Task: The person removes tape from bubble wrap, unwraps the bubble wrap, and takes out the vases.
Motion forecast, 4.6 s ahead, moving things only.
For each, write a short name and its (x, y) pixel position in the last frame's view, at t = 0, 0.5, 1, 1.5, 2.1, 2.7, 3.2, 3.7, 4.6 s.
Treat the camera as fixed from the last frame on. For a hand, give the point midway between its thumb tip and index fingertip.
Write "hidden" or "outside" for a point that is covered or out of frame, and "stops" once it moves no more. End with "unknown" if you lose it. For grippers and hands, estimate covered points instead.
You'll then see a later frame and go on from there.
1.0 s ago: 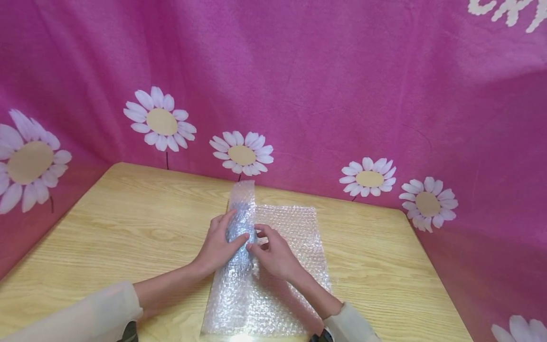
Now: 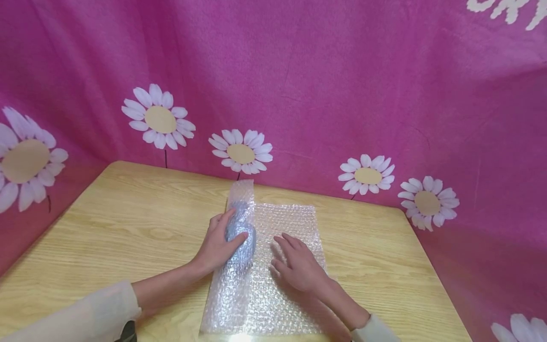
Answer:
left hand: (245, 218) (246, 217) (248, 219) (242, 216) (235, 214) (224, 214) (217, 214) (213, 216) (203, 216)
right hand: (278, 245) (280, 255) (279, 256) unknown

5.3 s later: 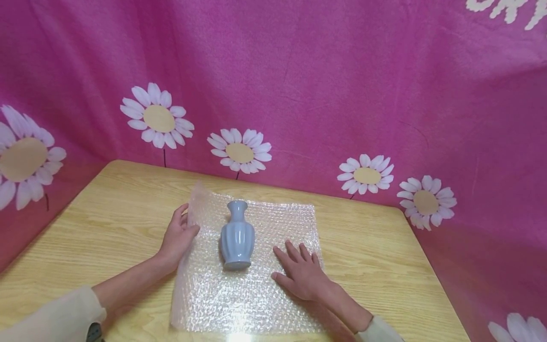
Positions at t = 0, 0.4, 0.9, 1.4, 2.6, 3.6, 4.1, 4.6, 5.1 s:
left hand: (198, 214) (198, 213) (199, 214) (203, 216) (218, 224) (230, 220) (236, 219) (244, 221) (249, 226)

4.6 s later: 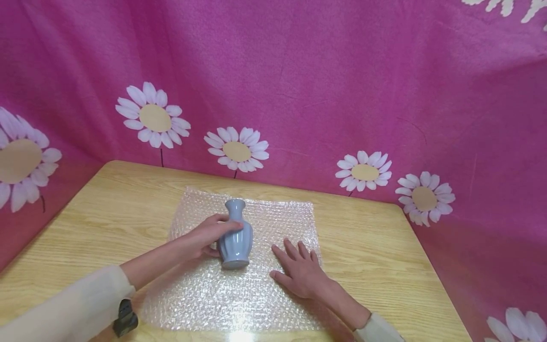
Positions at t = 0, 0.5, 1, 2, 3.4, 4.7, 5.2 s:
light blue ceramic vase: (235, 235) (235, 235) (236, 235) (239, 240) (236, 243) (213, 215) (201, 201)
left hand: (242, 220) (247, 225) (248, 226) (251, 231) (248, 237) (223, 206) (210, 193)

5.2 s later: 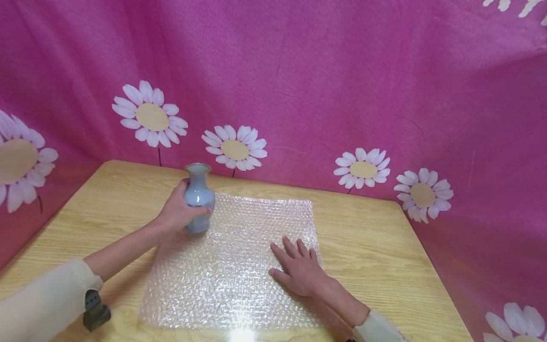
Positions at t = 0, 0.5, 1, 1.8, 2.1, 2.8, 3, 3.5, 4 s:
light blue ceramic vase: (199, 199) (187, 190) (179, 184) (170, 176) (165, 174) (160, 172) stops
left hand: (208, 192) (197, 183) (189, 180) (180, 172) (175, 170) (169, 166) stops

